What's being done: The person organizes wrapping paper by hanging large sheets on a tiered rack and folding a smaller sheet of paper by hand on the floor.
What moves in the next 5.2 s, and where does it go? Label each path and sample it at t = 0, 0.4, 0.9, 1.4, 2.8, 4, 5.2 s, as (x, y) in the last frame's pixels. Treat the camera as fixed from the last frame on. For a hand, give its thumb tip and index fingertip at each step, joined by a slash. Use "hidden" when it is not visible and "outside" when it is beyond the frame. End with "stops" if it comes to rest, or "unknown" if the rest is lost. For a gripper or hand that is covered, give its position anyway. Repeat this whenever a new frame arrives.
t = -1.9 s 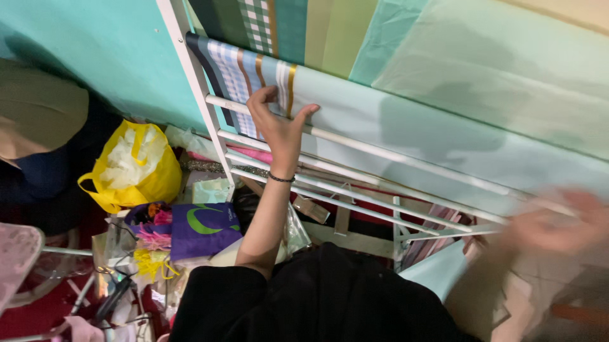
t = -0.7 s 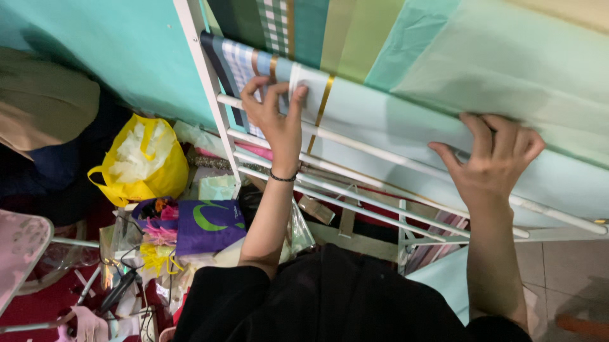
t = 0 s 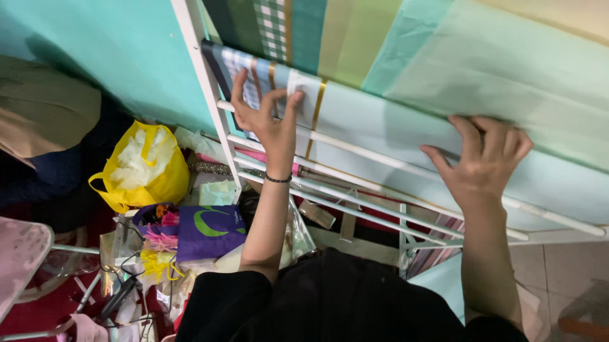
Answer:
pale blue sheet with gold border: (442, 163) (435, 163) (469, 158) (517, 172) (456, 309) stops
plain mint wrapping paper sheet: (440, 283) (440, 283) (440, 283) (440, 283) (490, 338) outside outside
left hand: (302, 98)/(295, 104) (301, 96)/(275, 90) (393, 144)/(398, 124) (388, 146)/(398, 128) (432, 328)/(426, 303) (415, 336)/(402, 311) outside
right hand: (415, 146)/(456, 125) (408, 144)/(456, 127) (451, 162)/(488, 146) (586, 200)/outside outside/(398, 337) outside outside

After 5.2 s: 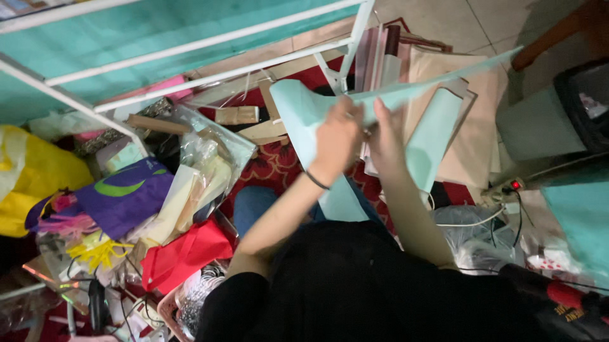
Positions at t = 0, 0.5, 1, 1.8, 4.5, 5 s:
plain mint wrapping paper sheet: (343, 119) (370, 122) (314, 136) (326, 55) outside outside
left hand: (359, 123)/(355, 117) (263, 78)/(247, 58) (286, 148)/(301, 163) (189, 105)/(193, 95) outside outside
right hand: (374, 107)/(382, 102) (397, 78)/(407, 61) (311, 124)/(300, 109) (479, 35)/outside unknown

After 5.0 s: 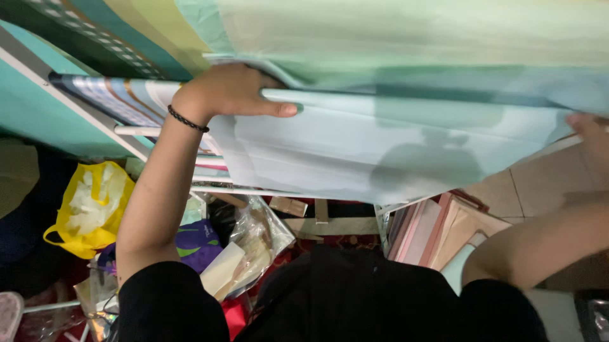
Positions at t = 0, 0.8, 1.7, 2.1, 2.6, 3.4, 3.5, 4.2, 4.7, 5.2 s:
plain mint wrapping paper sheet: (390, 133) (367, 138) (366, 139) (358, 150) (355, 152) (343, 149) (343, 153) (359, 145) (371, 151) (378, 149)
left hand: (295, 118)/(285, 100) (287, 122)/(274, 91) (290, 107)/(288, 94) (289, 117)/(292, 83) (286, 107)/(285, 96) (224, 163)/(217, 145) (223, 155)/(221, 141) (214, 149)/(214, 146) (205, 140)/(185, 128) (211, 149)/(201, 142)
right hand: (559, 110)/(566, 114) (440, 94)/(491, 134) (431, 104)/(442, 82) (446, 138)/(469, 112) (401, 121)/(415, 109) (417, 120)/(421, 115) (419, 119)/(419, 116) (535, 169)/(547, 133) (529, 169)/(530, 143) (542, 176)/(551, 174)

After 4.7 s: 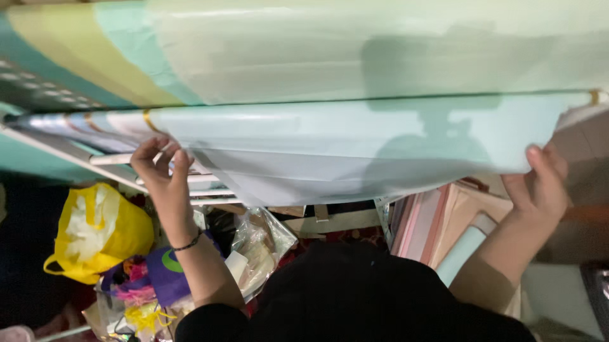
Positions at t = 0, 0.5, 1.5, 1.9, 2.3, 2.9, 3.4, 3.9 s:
plain mint wrapping paper sheet: (362, 147) (368, 145) (359, 144) (420, 136) (350, 167) (371, 251) (491, 340) (447, 333)
left hand: (183, 155)/(160, 144) (191, 164)/(179, 158) (157, 174)/(129, 152) (98, 131)/(94, 148) (153, 194)/(120, 173) (267, 269)/(261, 270) (371, 280)/(371, 275) outside/(436, 316)
right hand: (532, 149)/(531, 120) (547, 156)/(556, 152) unknown

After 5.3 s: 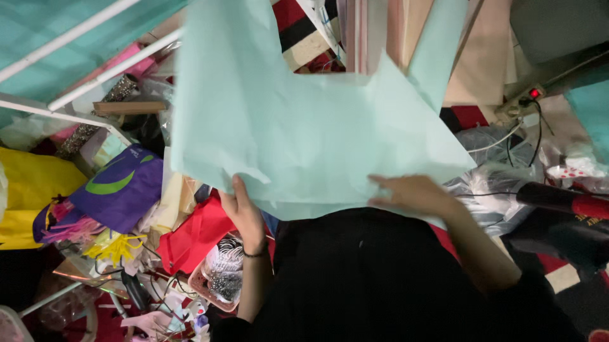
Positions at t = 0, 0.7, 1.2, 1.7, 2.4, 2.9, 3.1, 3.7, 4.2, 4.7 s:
plain mint wrapping paper sheet: (314, 138) (328, 117) (360, 132) (394, 122) (407, 4) (406, 4) (404, 5) outside outside outside
mint paper with white and brown border: (441, 52) (441, 52) (441, 52) (441, 52) (441, 52) outside outside outside outside outside
left hand: (236, 179)/(226, 165) (339, 183)/(354, 171) (370, 197)/(391, 185) (375, 199)/(389, 192) (375, 63)/(396, 55) (380, 59)/(396, 52) (382, 59)/(396, 51) (381, 63)/(391, 55) (382, 66)/(391, 56) (386, 36)/(374, 36)
right hand: (376, 206)/(372, 180) (398, 171)/(394, 167) (428, 115)/(415, 141) (427, 105)/(437, 91) (429, 36)/(448, 38) (444, 67)/(460, 68) (436, 69)/(458, 67) (427, 56)/(436, 56) (450, 45)/(444, 32) (381, 47)/(383, 37)

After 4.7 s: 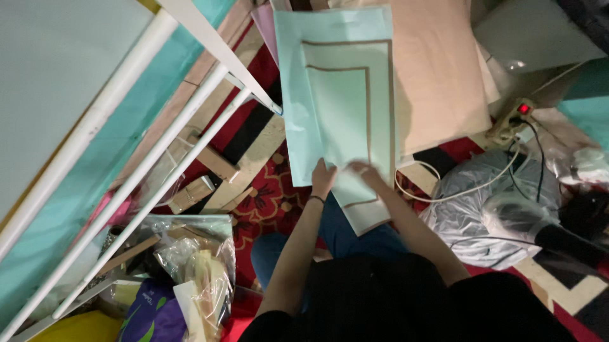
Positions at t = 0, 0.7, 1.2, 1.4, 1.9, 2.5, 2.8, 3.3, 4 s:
plain mint wrapping paper sheet: (300, 100) (299, 101) (328, 96) (329, 97) (327, 92) (328, 100) stops
mint paper with white and brown border: (350, 128) (354, 126) (410, 102) (420, 101) (408, 87) (413, 107) (414, 112) stops
left hand: (346, 158)/(333, 150) (346, 157)/(328, 149) (334, 149)/(308, 134) (318, 149)/(284, 147) (328, 143)/(309, 139) (326, 142)/(310, 134) (326, 142)/(308, 134) (326, 141)/(309, 134) (328, 147)/(301, 139)
right hand: (345, 169)/(343, 152) (396, 159)/(402, 156) (469, 137)/(467, 141) (467, 138)/(466, 141) (445, 125)/(456, 118) (449, 152)/(448, 149) (436, 154)/(451, 148) (444, 151)/(452, 148) (449, 147)/(455, 136)

